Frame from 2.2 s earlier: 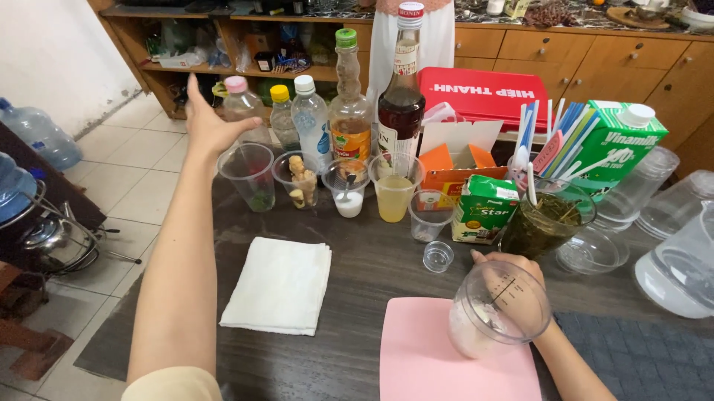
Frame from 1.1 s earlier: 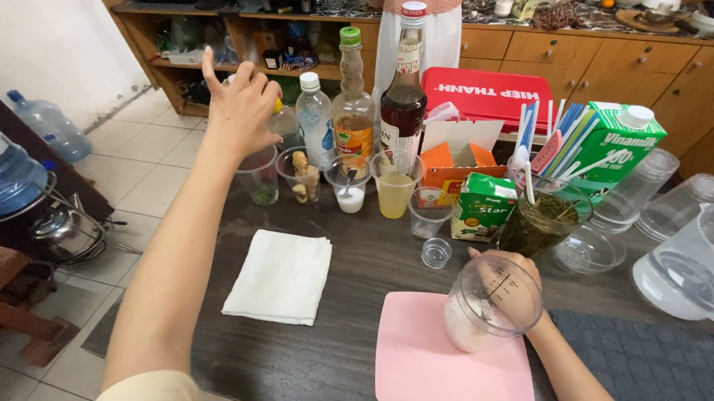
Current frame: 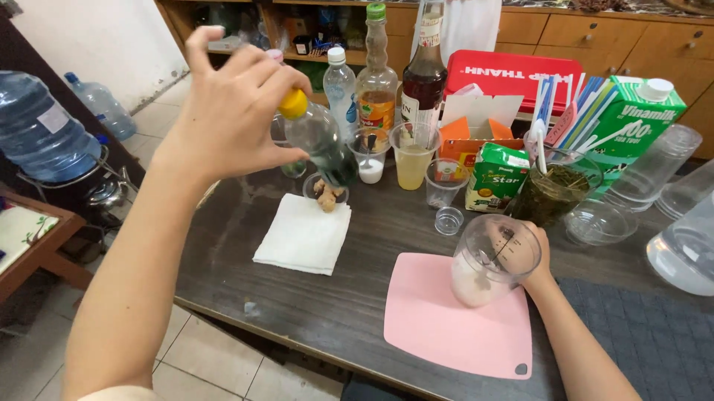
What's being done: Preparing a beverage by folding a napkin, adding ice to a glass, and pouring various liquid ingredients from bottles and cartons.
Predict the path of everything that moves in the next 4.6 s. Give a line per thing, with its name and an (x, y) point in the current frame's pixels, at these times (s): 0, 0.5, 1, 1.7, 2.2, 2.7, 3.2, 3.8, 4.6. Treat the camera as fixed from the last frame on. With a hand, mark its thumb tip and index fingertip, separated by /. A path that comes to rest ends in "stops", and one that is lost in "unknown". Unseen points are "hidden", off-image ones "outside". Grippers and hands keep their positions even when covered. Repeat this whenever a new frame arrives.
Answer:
clear plastic bottle of green syrup: (324, 143) (385, 226) (383, 225) (383, 225) (383, 225) (383, 257) (488, 342) (518, 326) (506, 314)
yellow bottle cap: (292, 104) (386, 182) (382, 180) (382, 180) (382, 180) (373, 203) (477, 288) (471, 280) (455, 289)
plastic cup of ginger pieces: (326, 192) (326, 188) (326, 185) (327, 149) stops
left hand: (307, 156)/(298, 89) (376, 235)/(400, 171) (315, 178)/(319, 164) (311, 141)/(309, 150) (409, 190)/(406, 141) (413, 229)/(388, 213) (531, 377)/(486, 333) (494, 340)/(440, 317) (471, 342)/(450, 289)
right hand: (495, 226)/(505, 246) (494, 223)/(505, 243) (493, 224)/(503, 242) (489, 221)/(497, 240) (492, 224)/(501, 243) (549, 311)/(544, 321) (481, 389)/(490, 303) (490, 378)/(500, 304) (481, 371)/(497, 301)

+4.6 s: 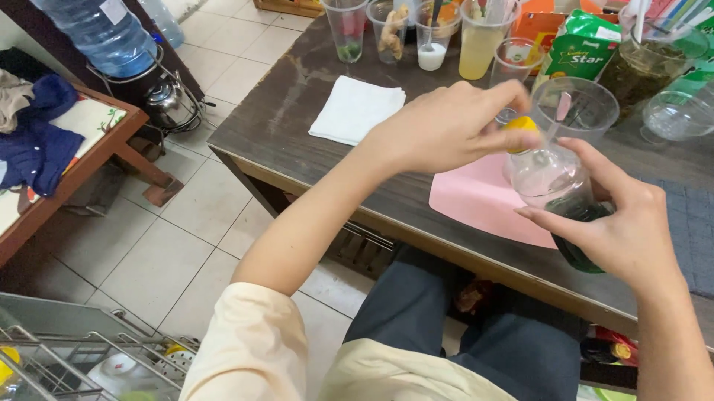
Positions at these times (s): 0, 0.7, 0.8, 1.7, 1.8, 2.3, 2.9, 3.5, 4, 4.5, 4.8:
clear plastic bottle of green syrup: (557, 194) (533, 183) (534, 180) (545, 182) (556, 184) (598, 183) (647, 159) (657, 133) (658, 130) (671, 116) (673, 111)
yellow bottle cap: (521, 127) (493, 146) (491, 142) (460, 123) (443, 122) (424, 130) stops
long metal spoon: (560, 114) (560, 114) (560, 114) (560, 114) (560, 114) (560, 114) (555, 117) (537, 75) (531, 80) (511, 79) (512, 80)
left hand: (539, 141)/(518, 119) (513, 117)/(450, 133) (502, 116)/(449, 128) (472, 121)/(466, 125) (453, 134)/(445, 120) (430, 136)/(423, 120) (566, 112)/(565, 103) (546, 62)/(547, 66) (510, 51)/(515, 51) (480, 51)/(496, 71) (482, 52)/(496, 74)
right hand: (529, 213)/(560, 150) (511, 215)/(540, 149) (510, 213)/(542, 150) (523, 209)/(557, 152) (532, 207)/(570, 146) (568, 195)/(623, 131) (613, 169)/(681, 110) (627, 158)/(679, 89) (633, 157)/(685, 88) (650, 146)/(683, 77) (659, 145)/(682, 73)

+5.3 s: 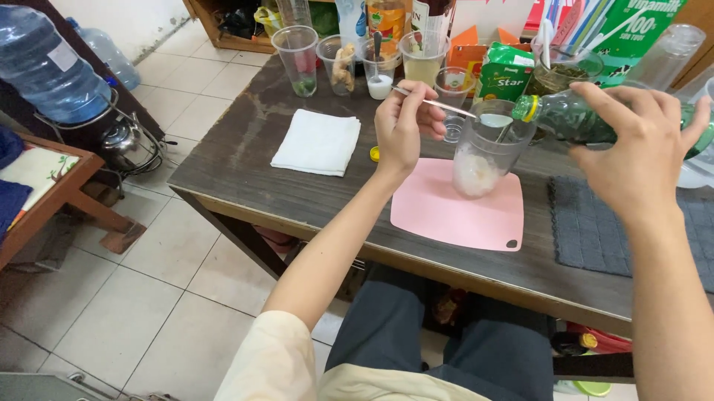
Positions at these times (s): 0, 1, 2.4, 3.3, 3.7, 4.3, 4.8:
clear plastic bottle of green syrup: (586, 119) (586, 114) (584, 123) (574, 174) (565, 191) (587, 198) (591, 203)
yellow bottle cap: (375, 154) (375, 154) (375, 154) (392, 159) (546, 123) (625, 145) (636, 147)
long metal spoon: (448, 107) (451, 106) (465, 113) (485, 132) stops
left hand: (419, 86)/(434, 102) (421, 85)/(436, 100) (445, 89)/(461, 105) (399, 166)/(395, 157) (545, 137)/(549, 111) (615, 154)/(616, 116) (593, 157)/(659, 149)
right hand: (581, 146)/(578, 91) (583, 140)/(578, 84) (552, 138)/(592, 82) (549, 186)/(589, 132) (534, 205)/(575, 152) (552, 214)/(611, 158) (557, 213)/(615, 157)

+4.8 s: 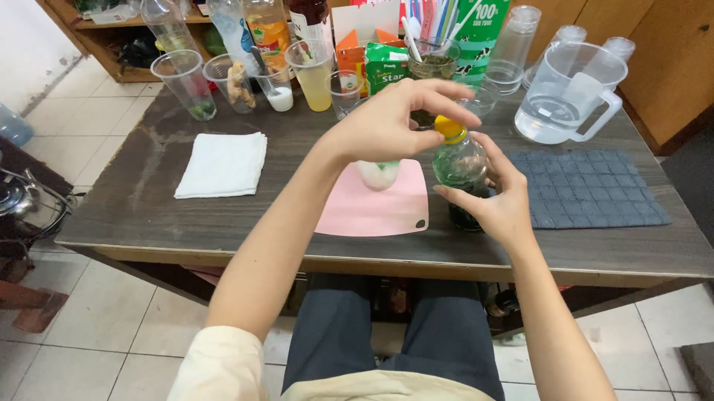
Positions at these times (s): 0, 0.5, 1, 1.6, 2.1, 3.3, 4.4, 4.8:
clear plastic bottle of green syrup: (462, 176) (467, 171) (458, 171) (420, 194) (322, 214) (218, 235) (108, 83) (131, 68)
yellow bottle cap: (450, 124) (460, 120) (443, 127) (378, 171) (277, 192) (155, 186) (69, 36) (102, 24)
left hand: (438, 137)/(481, 122) (494, 134)/(470, 11) (442, 132)/(487, 64) (411, 160)/(384, 31) (295, 195)/(251, 146) (200, 196)/(168, 165) (152, 100)/(100, 78) (163, 89)/(130, 73)
right hand: (438, 191)/(470, 133) (445, 188)/(474, 128) (435, 188)/(461, 135) (404, 213)/(423, 160) (344, 232)/(336, 181) (273, 238)/(240, 229) (260, 186)/(263, 142) (255, 184)/(260, 152)

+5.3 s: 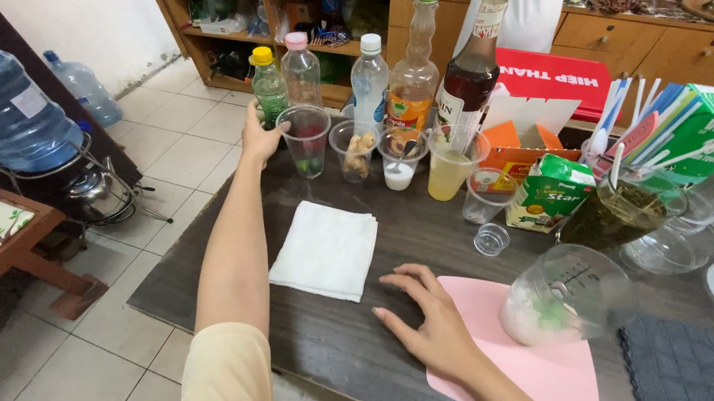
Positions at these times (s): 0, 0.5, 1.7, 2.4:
clear plastic bottle of green syrup: (271, 96) (289, 92) (297, 95) (298, 95)
yellow bottle cap: (262, 56) (283, 54) (292, 58) (294, 59)
clear bottle with pink cap: (302, 78) (317, 81) (329, 83) (332, 85)
left hand: (287, 124)/(264, 98) (304, 123)/(287, 98) (319, 133)/(295, 108) (314, 175)/(288, 141)
right hand: (379, 312)/(380, 284) (381, 308)/(380, 290) (383, 306)/(377, 296) (379, 314)/(377, 299)

